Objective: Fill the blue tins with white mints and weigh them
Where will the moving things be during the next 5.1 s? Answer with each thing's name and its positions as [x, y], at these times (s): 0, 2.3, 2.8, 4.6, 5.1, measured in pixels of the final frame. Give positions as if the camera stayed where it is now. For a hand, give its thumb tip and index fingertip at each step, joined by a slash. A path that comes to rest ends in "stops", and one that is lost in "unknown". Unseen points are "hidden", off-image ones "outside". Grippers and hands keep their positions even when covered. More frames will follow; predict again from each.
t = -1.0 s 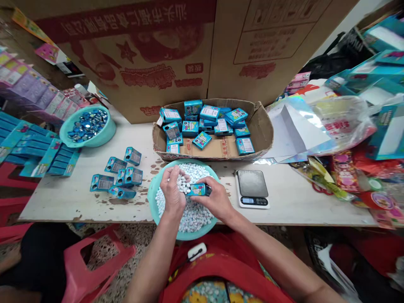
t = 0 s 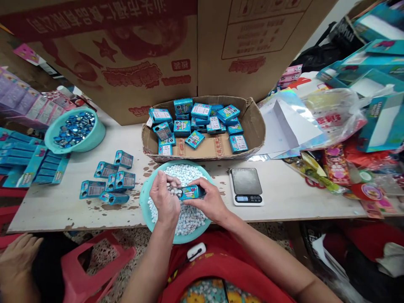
blue mint tin: [190, 193] [253, 178] stops
blue mint tin: [195, 139] [198, 132] [216, 201] hidden hidden
left hand: [161, 172]/[171, 182] [197, 140]/[191, 132] [182, 184]/[176, 176] unknown
right hand: [183, 201]/[189, 188] [275, 177]/[280, 168] [213, 213]/[214, 199] unknown

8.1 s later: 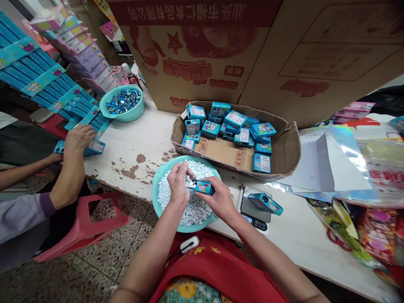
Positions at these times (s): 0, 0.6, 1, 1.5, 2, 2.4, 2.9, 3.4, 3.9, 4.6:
blue mint tin: [266, 203] [266, 203] [266, 203] [266, 203] [266, 203] [266, 203] [266, 203] [266, 203] [266, 203] [227, 191]
blue mint tin: [201, 187] [203, 187] [212, 188] [207, 188] [197, 189] [199, 188] [196, 187] [231, 201] [303, 227] [301, 228]
left hand: [187, 162]/[189, 170] [174, 159]/[181, 162] [195, 179]/[190, 174] [184, 170]/[185, 173] [182, 162]/[182, 172] [182, 159]/[184, 168] [192, 160]/[191, 171] [185, 167]/[188, 169] [191, 167]/[194, 170] [218, 160]/[218, 176]
right hand: [196, 192]/[200, 183] [201, 193]/[205, 183] [208, 194]/[213, 183] [201, 192]/[206, 184] [192, 194]/[195, 183] [194, 191]/[197, 181] [193, 190]/[196, 180] [241, 211]/[248, 198] [310, 229]/[325, 234] [229, 194]/[233, 185]

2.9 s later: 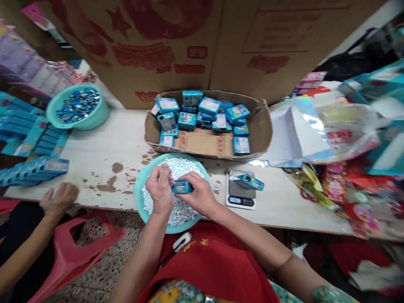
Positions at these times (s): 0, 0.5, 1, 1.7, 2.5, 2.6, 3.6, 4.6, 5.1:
blue mint tin: [250, 182] [250, 182] [250, 182] [211, 183] [220, 183] [231, 182] [256, 183] [256, 183] [239, 182]
blue mint tin: [181, 187] [214, 191] [279, 195] stops
left hand: [165, 164]/[168, 175] [165, 169]/[168, 171] [171, 168]/[175, 170] [192, 158]/[197, 175] [189, 158]/[194, 169] [190, 162]/[192, 170] [198, 167]/[197, 168] [197, 179]/[195, 177] [189, 183]/[186, 180]
right hand: [175, 193]/[177, 182] [226, 203]/[230, 187] [287, 196]/[298, 197] [212, 187]/[215, 177] [223, 190]/[227, 178] [234, 187]/[238, 177] [302, 197]/[305, 193] [275, 198]/[284, 190] [238, 189]/[242, 178]

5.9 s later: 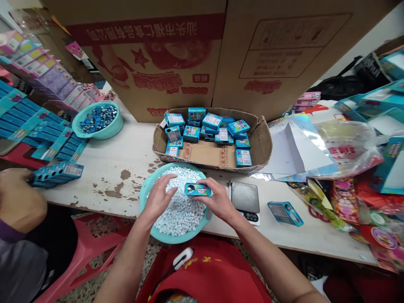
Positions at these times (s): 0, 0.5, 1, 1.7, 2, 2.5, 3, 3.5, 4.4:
blue mint tin: [198, 189] [130, 166] [121, 171] stops
blue mint tin: [244, 157] [244, 157] [235, 149] [232, 193] [238, 216] [238, 200] [190, 192] [189, 191] [189, 189]
left hand: [177, 187]/[178, 177] [132, 171]/[118, 167] [130, 173]/[119, 169] [177, 183]/[174, 185] [173, 181]/[173, 181] [164, 181]/[167, 182] [160, 174]/[163, 180] [163, 171]/[164, 178] [166, 170]/[168, 175]
right hand: [193, 196]/[195, 184] [225, 143]/[237, 139] [224, 148]/[232, 137] [235, 193]/[229, 191] [240, 213]/[238, 203] [232, 207]/[237, 199] [183, 202]/[185, 190] [180, 203]/[183, 190] [181, 197]/[184, 186]

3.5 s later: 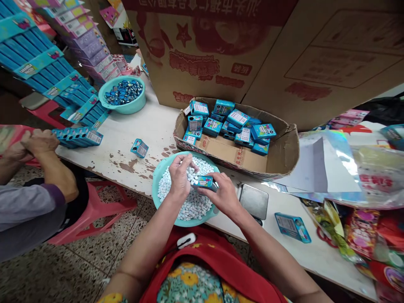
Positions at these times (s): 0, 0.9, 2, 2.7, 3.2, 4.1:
blue mint tin: [202, 181] [204, 178] [223, 187] [205, 182] [202, 185] [202, 182]
left hand: [192, 155]/[190, 162] [196, 154]/[196, 160] [202, 166]/[199, 165] [190, 155]/[192, 162] [193, 154]/[191, 160] [195, 152]/[195, 167]
right hand: [199, 190]/[203, 179] [202, 185]/[207, 175] [224, 189]/[229, 178] [204, 187]/[209, 177] [201, 186]/[205, 177] [205, 186]/[209, 177]

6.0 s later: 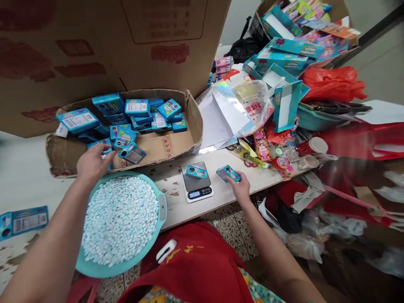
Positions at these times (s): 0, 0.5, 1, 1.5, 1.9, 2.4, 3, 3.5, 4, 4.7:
blue mint tin: [196, 173] [196, 173] [184, 179] [158, 196] [194, 177] [199, 175] [199, 175] [199, 175] [198, 175] [126, 214]
left hand: [116, 152]/[110, 152] [129, 198]/[127, 201] [98, 195]/[104, 207] [109, 183]/[123, 196] [120, 194]/[122, 199] [121, 189]/[121, 190] [145, 178]/[145, 179] [175, 172]/[176, 171] [133, 205]/[135, 202] [90, 237]/[96, 227]
right hand: [227, 176]/[234, 172] [226, 178]/[236, 171] [176, 189]/[179, 177] [150, 207]/[149, 193] [190, 182]/[192, 174] [223, 176]/[237, 164] [226, 181]/[242, 169] [228, 182]/[243, 170] [198, 180]/[201, 172] [119, 228]/[117, 215]

